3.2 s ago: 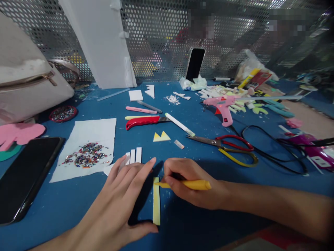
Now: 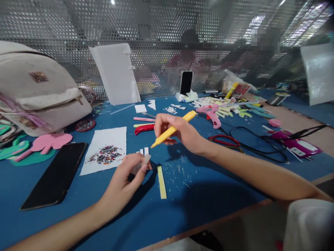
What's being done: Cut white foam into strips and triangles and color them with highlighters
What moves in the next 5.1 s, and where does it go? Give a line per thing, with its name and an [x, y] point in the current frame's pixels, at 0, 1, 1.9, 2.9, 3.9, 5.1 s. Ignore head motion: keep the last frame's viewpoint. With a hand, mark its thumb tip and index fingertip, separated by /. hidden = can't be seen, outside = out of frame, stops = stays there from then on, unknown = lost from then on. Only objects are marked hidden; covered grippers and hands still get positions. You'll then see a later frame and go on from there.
yellow highlighter: [174, 129] [175, 169] [181, 137] stops
clear highlighter cap: [146, 160] hidden [193, 147] stops
white highlighter with green end: [176, 125] [176, 125] [175, 127] [170, 133] stops
left hand: [147, 163]/[149, 172] [151, 185]/[154, 188] [164, 206]/[159, 159] [162, 199]/[158, 154] [160, 196]/[158, 154] [159, 194]/[158, 153]
right hand: [162, 116]/[158, 135] [158, 159]/[160, 183] [174, 129]/[179, 129] [169, 133]/[169, 140] [169, 136]/[170, 145] [170, 134]/[164, 141]

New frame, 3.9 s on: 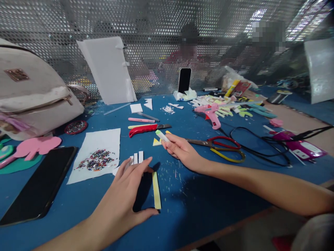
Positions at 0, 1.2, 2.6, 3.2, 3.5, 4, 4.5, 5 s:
yellow foam strip: [156, 190] [155, 189] [155, 188] [153, 184] stops
white highlighter with green end: [165, 139] [164, 139] [164, 142] [184, 157] [175, 167] [173, 168] [175, 170] [176, 175]
left hand: [154, 206]/[152, 160] [153, 203]/[151, 159] [153, 200]/[151, 159] [154, 197]/[149, 157] [155, 196]/[148, 156] [154, 196]/[150, 157] stops
right hand: [164, 141]/[166, 150] [165, 138]/[159, 146] [162, 148]/[158, 150] [168, 158]/[181, 157] [160, 174]/[163, 173] [159, 175]/[164, 174] [159, 175]/[166, 177] [160, 182]/[167, 182]

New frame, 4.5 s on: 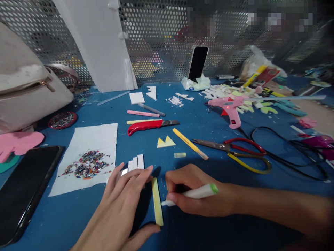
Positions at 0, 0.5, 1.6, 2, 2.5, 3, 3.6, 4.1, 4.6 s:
white highlighter with green end: [191, 195] [192, 202] [197, 212] [197, 217] [197, 211] [199, 214] [199, 217] [200, 222] [200, 223]
right hand: [167, 195]/[175, 196] [168, 206]/[177, 205] [174, 222]/[179, 220] [174, 222]/[179, 221] [175, 217]/[180, 217] [173, 214]/[181, 215] [173, 222]/[177, 221] [174, 223]/[179, 225] [174, 225]/[179, 227]

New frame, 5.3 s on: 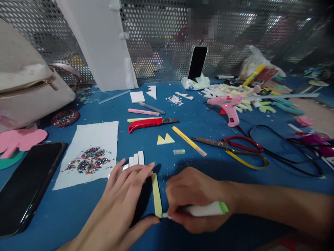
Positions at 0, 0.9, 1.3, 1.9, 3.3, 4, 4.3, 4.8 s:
yellow foam strip: [157, 195] [157, 196] [159, 196] [160, 201] stops
white highlighter with green end: [197, 211] [191, 195] [195, 179] [197, 173] [196, 200] [195, 190] [199, 195] [195, 189]
left hand: [157, 208]/[156, 167] [159, 208]/[155, 166] [150, 205]/[156, 166] [149, 211]/[156, 165] [152, 214]/[155, 165] stops
right hand: [173, 220]/[177, 220] [169, 194]/[174, 197] [171, 175]/[176, 182] [178, 168]/[177, 175] [176, 197]/[184, 198] [177, 189]/[184, 193] [177, 188]/[184, 193] [177, 191]/[183, 196]

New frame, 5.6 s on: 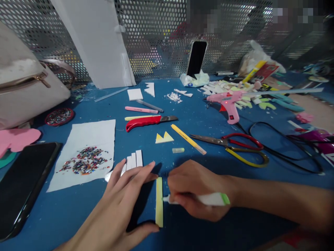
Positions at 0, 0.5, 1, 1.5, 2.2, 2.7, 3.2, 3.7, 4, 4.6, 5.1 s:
yellow foam strip: [159, 202] [159, 203] [159, 203] [160, 202] [159, 202] [159, 202] [159, 203] [158, 201] [157, 199] [153, 196] [157, 204]
white highlighter with green end: [197, 199] [197, 198] [195, 191] [193, 185] [191, 184] [190, 180] [196, 194] [194, 196] [199, 191] [198, 194] [201, 179]
left hand: [150, 213]/[154, 165] [151, 212]/[155, 164] [152, 213]/[154, 165] [150, 212]/[154, 165] [154, 213]/[154, 166] [151, 212]/[154, 165] [151, 212]/[155, 165] [150, 211]/[154, 165] [149, 208]/[153, 167] [145, 203]/[150, 165] [141, 220]/[149, 168]
right hand: [176, 198]/[179, 202] [175, 195]/[179, 200] [176, 189]/[177, 195] [173, 181]/[176, 186] [171, 180]/[174, 183] [173, 178]/[176, 185] [175, 190]/[176, 196] [173, 193]/[173, 196] [178, 196]/[169, 189] [182, 205]/[169, 196] [174, 187]/[167, 190]

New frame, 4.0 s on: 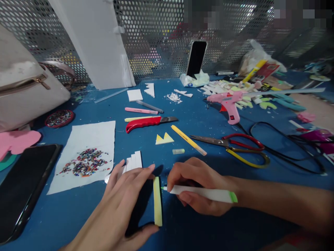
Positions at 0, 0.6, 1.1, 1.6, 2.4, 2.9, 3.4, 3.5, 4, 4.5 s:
yellow foam strip: [158, 202] [153, 198] [157, 207] [161, 221] [162, 224] [160, 209] [160, 205] stops
white highlighter with green end: [199, 193] [199, 197] [201, 181] [192, 179] [187, 183] [189, 173] [184, 174] [186, 175] [182, 177] [182, 174]
left hand: [149, 210]/[153, 169] [145, 205]/[150, 167] [142, 222]/[149, 170] [147, 219]/[159, 174] [150, 237]/[159, 181] [150, 219]/[155, 172] [150, 214]/[154, 170] stops
right hand: [178, 199]/[169, 191] [183, 208]/[170, 198] [174, 190]/[167, 192] [173, 196]/[170, 193] [170, 200]/[166, 199] [173, 188]/[169, 189] [172, 187]/[164, 187] [173, 186]/[165, 189] [175, 186]/[165, 189] [171, 183]/[165, 187]

